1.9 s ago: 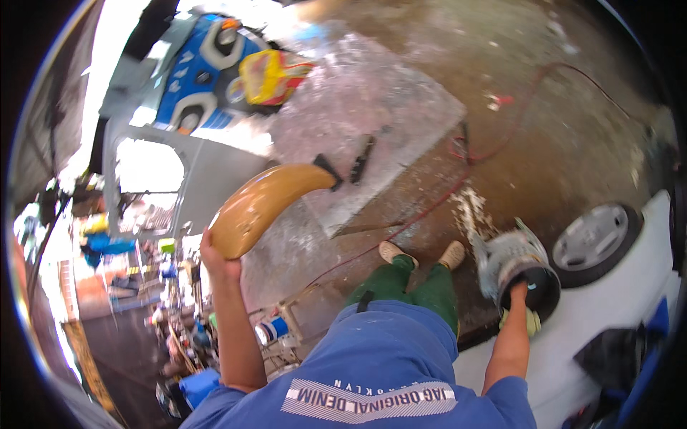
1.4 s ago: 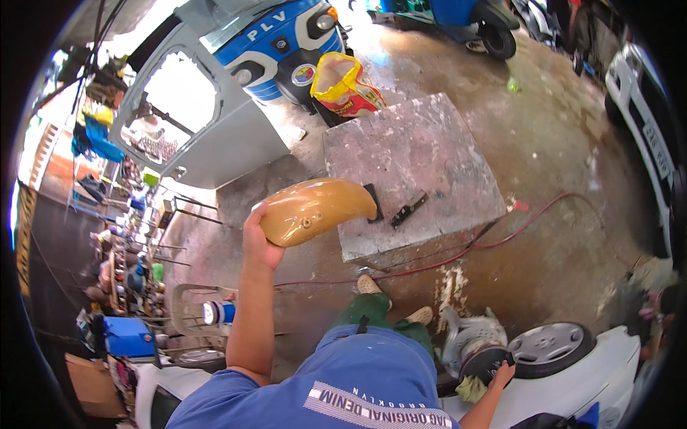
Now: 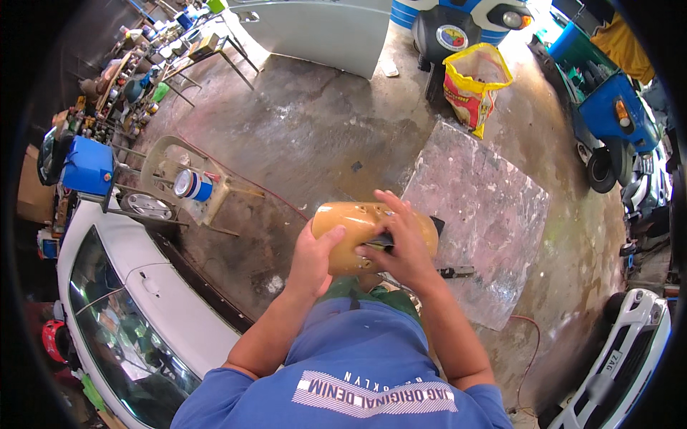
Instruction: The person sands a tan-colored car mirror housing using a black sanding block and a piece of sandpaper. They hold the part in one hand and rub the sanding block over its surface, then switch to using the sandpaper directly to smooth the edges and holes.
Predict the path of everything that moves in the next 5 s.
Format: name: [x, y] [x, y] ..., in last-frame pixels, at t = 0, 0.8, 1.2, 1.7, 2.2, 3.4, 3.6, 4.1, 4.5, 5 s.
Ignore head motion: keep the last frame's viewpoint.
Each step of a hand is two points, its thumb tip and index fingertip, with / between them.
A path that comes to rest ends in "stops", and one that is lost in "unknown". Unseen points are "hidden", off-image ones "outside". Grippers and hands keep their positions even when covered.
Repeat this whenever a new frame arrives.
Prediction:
tan curved glossy housing: [367, 236] [382, 242] [384, 246] [381, 250] [382, 247] [380, 244] [378, 248] [392, 257] [404, 259] [399, 269]
folded dark sandpaper: [380, 240] [386, 252] [397, 258] [427, 257] [396, 256] [388, 245] [418, 251] [444, 245] [396, 273] [396, 279]
left hand: [342, 227]/[343, 211] [355, 241]/[356, 221] [355, 244]/[357, 223] [352, 247]/[352, 226] [345, 244]/[346, 222] [338, 241]/[341, 220] [346, 250]/[348, 226] [361, 276]/[371, 247] [369, 309]/[389, 275] [373, 318]/[396, 277]
right hand: [365, 253]/[383, 231] [368, 266]/[392, 241] [381, 270]/[403, 246] [401, 267]/[422, 246] [385, 266]/[408, 246] [383, 255]/[407, 240] [402, 259]/[424, 243] [444, 257]/[445, 241] [392, 301]/[377, 283] [422, 285]/[414, 263]

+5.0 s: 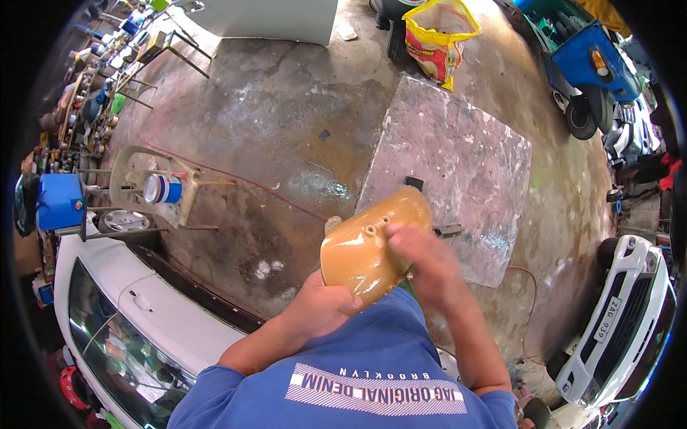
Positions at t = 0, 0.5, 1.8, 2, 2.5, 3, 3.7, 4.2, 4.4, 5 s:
tan curved glossy housing: [375, 246] [375, 239] [370, 233] [367, 223] [362, 202] [290, 232] [325, 232] [362, 211] [365, 208] [367, 234]
folded dark sandpaper: [373, 258] [375, 265] [474, 208] [483, 238] [474, 239] [417, 205] [441, 233] [458, 253] [465, 267] [421, 288]
black sanding block: [413, 186] [413, 186] [413, 186] [413, 186] [413, 186] [405, 200] [397, 202] [402, 205] stops
left hand: [354, 305]/[373, 254] [347, 301]/[369, 256] [330, 265]/[343, 224] [312, 242]/[324, 207] [282, 191]/[303, 177] [190, 282]/[202, 248] [227, 266]/[242, 239] [288, 204]/[302, 185] [305, 202]/[309, 173] [330, 276]/[354, 241]
right hand: [404, 259]/[390, 237] [386, 282]/[368, 272] [476, 220]/[480, 200] [500, 237]/[511, 222] [476, 238]/[475, 231] [422, 192]/[416, 179] [408, 218]/[420, 200] [465, 257]/[468, 250] [474, 272]/[473, 260] [403, 285]/[420, 292]

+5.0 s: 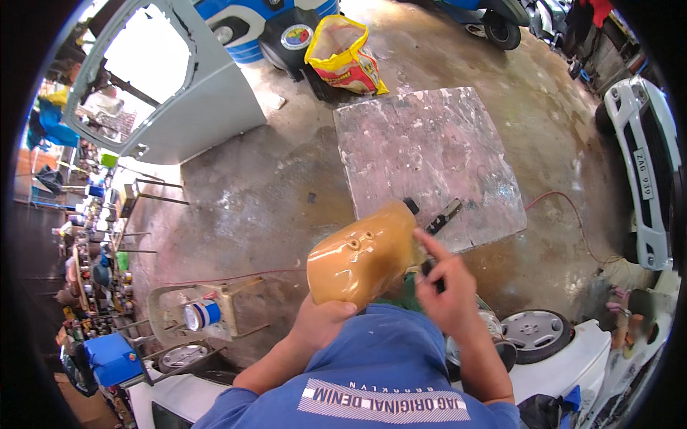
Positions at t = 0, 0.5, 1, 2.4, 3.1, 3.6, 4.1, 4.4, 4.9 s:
tan curved glossy housing: [362, 257] [371, 264] [379, 271] [384, 270] [366, 270] [362, 269] [351, 267] [345, 265] [342, 265]
folded dark sandpaper: [433, 273] [350, 306] [352, 302] [354, 298] [344, 326] [367, 298] [360, 276] [356, 280] [357, 274]
left hand: [350, 307]/[358, 269] [363, 336]/[378, 319] [376, 346]/[389, 327] [378, 347]/[396, 321] [363, 340]/[382, 314] [357, 321]/[369, 310] [337, 313]/[345, 290] [335, 308]/[340, 286] [331, 303]/[335, 275]
right hand: [417, 281]/[433, 278] [361, 328]/[341, 307] [360, 332]/[345, 303] [370, 319]/[356, 293] [360, 336]/[340, 321] [378, 312]/[363, 288] [360, 296]/[356, 266] [355, 295]/[351, 267] [357, 293]/[351, 264]

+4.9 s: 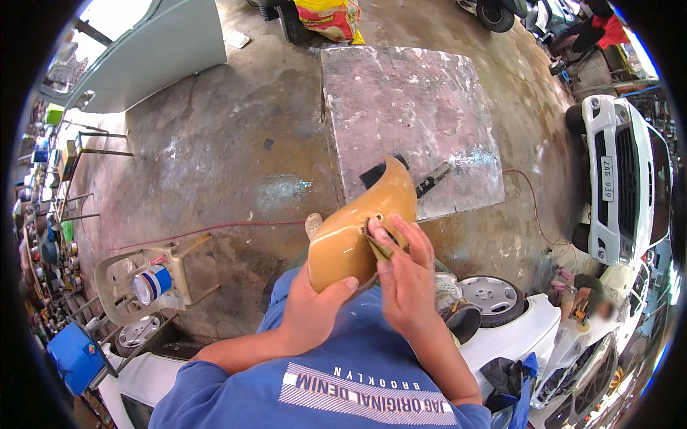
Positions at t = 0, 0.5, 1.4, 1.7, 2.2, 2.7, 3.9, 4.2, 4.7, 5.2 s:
tan curved glossy housing: [362, 233] [358, 233] [378, 228] [382, 229] [386, 226] [386, 229] [392, 227] [394, 231] [395, 220] [400, 204]
folded dark sandpaper: [382, 245] [391, 237] [394, 245] [378, 253] hidden hidden [425, 226] [415, 239] [389, 271] [454, 234]
left hand: [351, 281]/[351, 245] [338, 281]/[337, 247] [313, 235]/[345, 221] [315, 234]/[348, 219] [334, 242]/[364, 229] [344, 249]/[371, 239] [371, 237]/[388, 224] [367, 229]/[398, 218] [352, 215]/[391, 205] [358, 204]/[378, 177]
right hand: [381, 267]/[377, 233] [392, 259]/[390, 231] [395, 257]/[396, 229] [382, 268]/[381, 238] [387, 272]/[382, 248] [392, 274]/[388, 249] [413, 248]/[415, 220] [413, 253]/[415, 227] [396, 270]/[397, 247] [447, 246]/[456, 223]

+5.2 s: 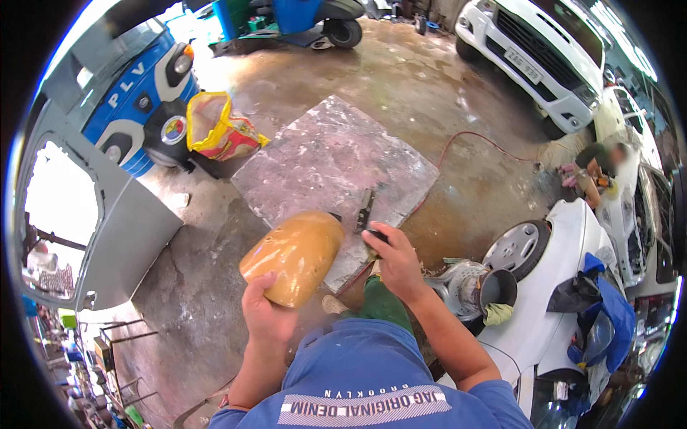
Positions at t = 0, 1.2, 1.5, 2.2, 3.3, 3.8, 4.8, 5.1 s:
tan curved glossy housing: [294, 255] [295, 244] [295, 257] [306, 247] [286, 263] stops
folded dark sandpaper: [376, 240] hidden hidden hidden [310, 310] [316, 315] [330, 283] [322, 290]
left hand: [262, 273]/[273, 250] [233, 273]/[247, 258] [240, 298]/[258, 280] [249, 268]/[264, 253] [282, 278]/[287, 260] [279, 281]/[287, 263] [268, 283]/[276, 263] [266, 280]/[274, 261]
right hand: [381, 252]/[368, 233] [471, 299]/[476, 295] [457, 300]/[462, 293] [495, 291]/[499, 278] [317, 321]/[289, 303] [323, 317]/[298, 300] [333, 292]/[314, 272] [327, 298]/[309, 277]

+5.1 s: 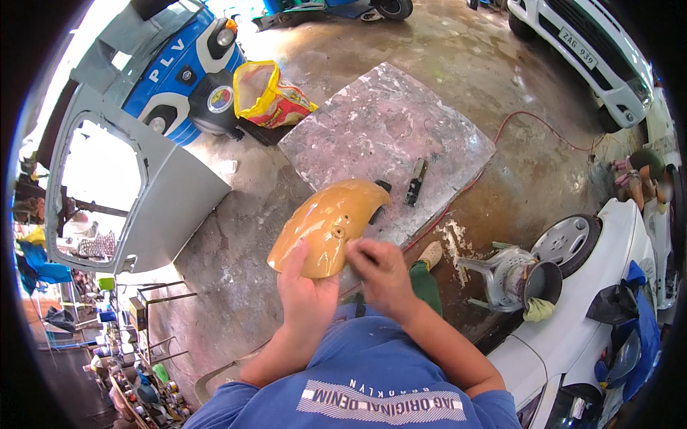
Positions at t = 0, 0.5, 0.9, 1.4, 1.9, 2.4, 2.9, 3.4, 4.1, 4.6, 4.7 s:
tan curved glossy housing: [324, 225] [332, 218] [333, 215] [329, 217] [329, 220] [325, 224] [330, 223] [337, 214] [335, 227] [327, 224] [330, 223]
folded dark sandpaper: [363, 258] [372, 234] [349, 265] [361, 242] [379, 211] [355, 226] [379, 204] [349, 266] [372, 261] [382, 258] [370, 246]
left hand: [301, 241]/[313, 222] [291, 237]/[304, 218] [297, 239]/[310, 217] [298, 241]/[306, 218] [295, 248]/[302, 223] [299, 257]/[302, 229] [314, 258]/[312, 226] [301, 233]/[332, 215] [320, 246]/[340, 230] [323, 245]/[332, 231] [325, 248]/[332, 231]
right hand: [367, 267]/[349, 243] [367, 252]/[356, 226] [364, 267]/[348, 242] [368, 250]/[354, 226] [377, 229]/[366, 207] [373, 231]/[353, 214] [387, 216]/[371, 199] [364, 274]/[340, 242] [374, 286]/[350, 255] [391, 273]/[371, 240] [382, 267]/[360, 234]

